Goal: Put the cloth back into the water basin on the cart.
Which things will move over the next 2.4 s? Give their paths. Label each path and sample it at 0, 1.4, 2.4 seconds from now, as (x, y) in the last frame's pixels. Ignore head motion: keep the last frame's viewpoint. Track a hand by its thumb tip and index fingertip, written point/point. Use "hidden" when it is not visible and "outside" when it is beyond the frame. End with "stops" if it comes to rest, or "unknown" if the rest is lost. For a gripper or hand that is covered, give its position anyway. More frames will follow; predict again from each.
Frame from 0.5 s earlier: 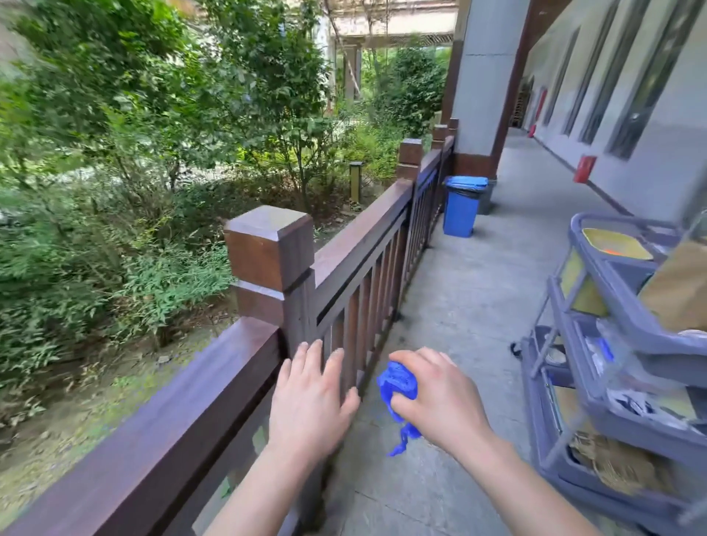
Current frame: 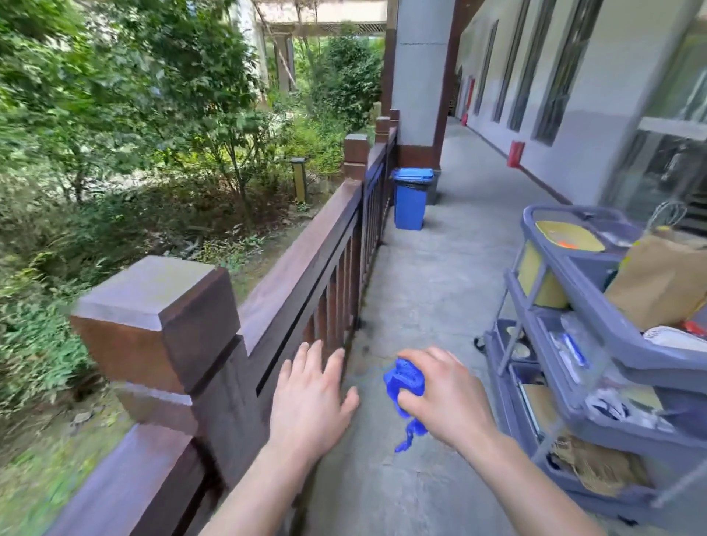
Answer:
blue cloth: (405, 388) (495, 233) (576, 233)
left hand: (355, 386)/(340, 346) (467, 235)/(469, 228) (555, 234)/(564, 238)
right hand: (407, 390)/(397, 354) (494, 233)/(498, 225) (572, 234)/(588, 229)

